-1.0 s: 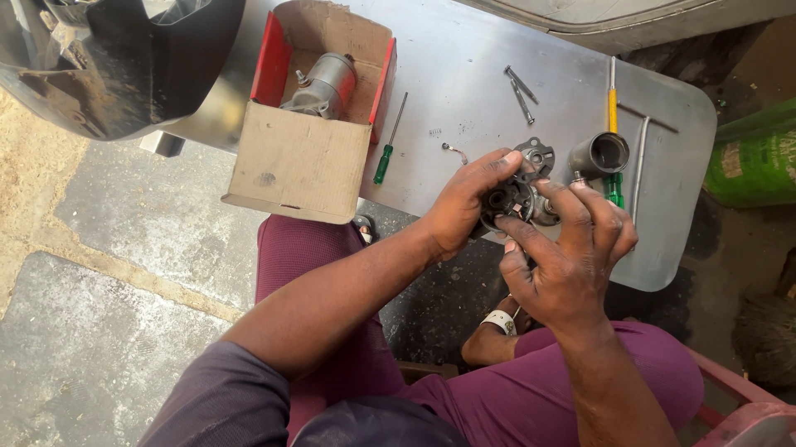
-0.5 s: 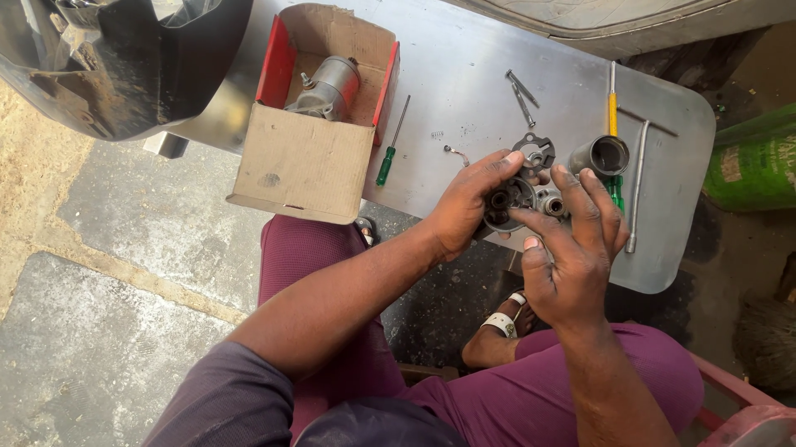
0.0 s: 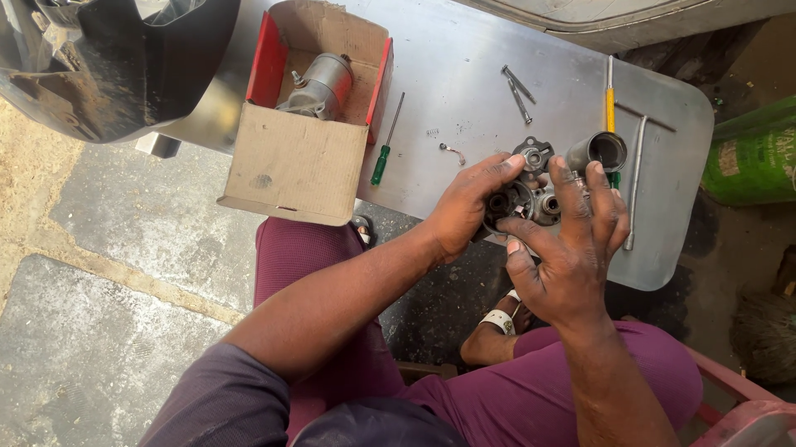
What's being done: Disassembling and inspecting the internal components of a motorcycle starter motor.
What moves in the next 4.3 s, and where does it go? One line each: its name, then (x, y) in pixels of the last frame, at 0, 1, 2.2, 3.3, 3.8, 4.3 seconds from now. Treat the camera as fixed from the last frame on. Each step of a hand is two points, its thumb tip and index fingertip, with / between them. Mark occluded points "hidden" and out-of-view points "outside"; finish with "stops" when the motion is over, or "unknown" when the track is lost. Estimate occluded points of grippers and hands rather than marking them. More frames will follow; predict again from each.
round starter motor end cap with brush holder plate: (506, 204) (510, 207) (511, 211) (513, 212) (513, 225) (530, 228)
left hand: (514, 157)/(541, 170) (518, 164)/(534, 189) (517, 165)/(536, 187) (517, 154)/(546, 175) (524, 169)/(549, 200) (538, 188)/(551, 205)
right hand: (511, 241)/(508, 224) (517, 248)/(505, 226) (524, 245)/(506, 230) (545, 248)/(533, 233) (517, 260)/(521, 238) (506, 245)/(526, 246)

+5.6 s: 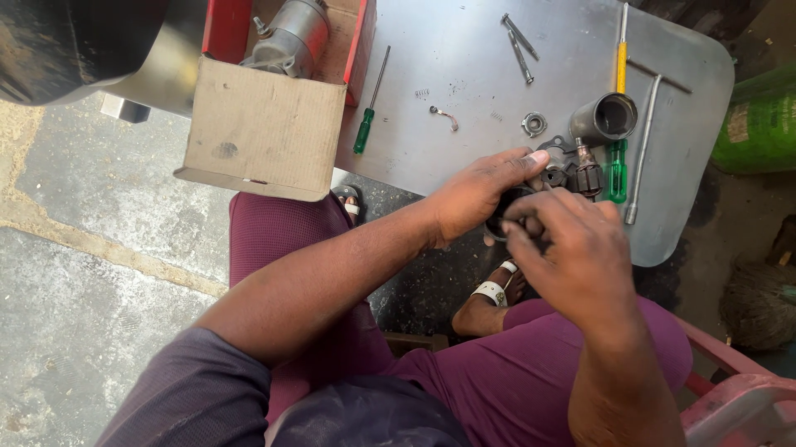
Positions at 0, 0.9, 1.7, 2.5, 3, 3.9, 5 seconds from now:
round starter motor end cap with brush holder plate: (519, 211) (511, 210) (510, 210) (507, 209) (510, 209) (514, 209) (444, 111)
left hand: (539, 152)/(536, 190) (537, 157)/(541, 190) (537, 161)/(543, 190) (532, 146)/(548, 181) (535, 149)/(549, 179) (536, 143)/(550, 178) (404, 45)/(455, 67)
right hand: (509, 232)/(513, 218) (494, 229)/(496, 215) (491, 228)/(498, 217) (525, 241)/(510, 224) (513, 253)/(501, 227) (557, 233)/(544, 218) (707, 161)/(719, 146)

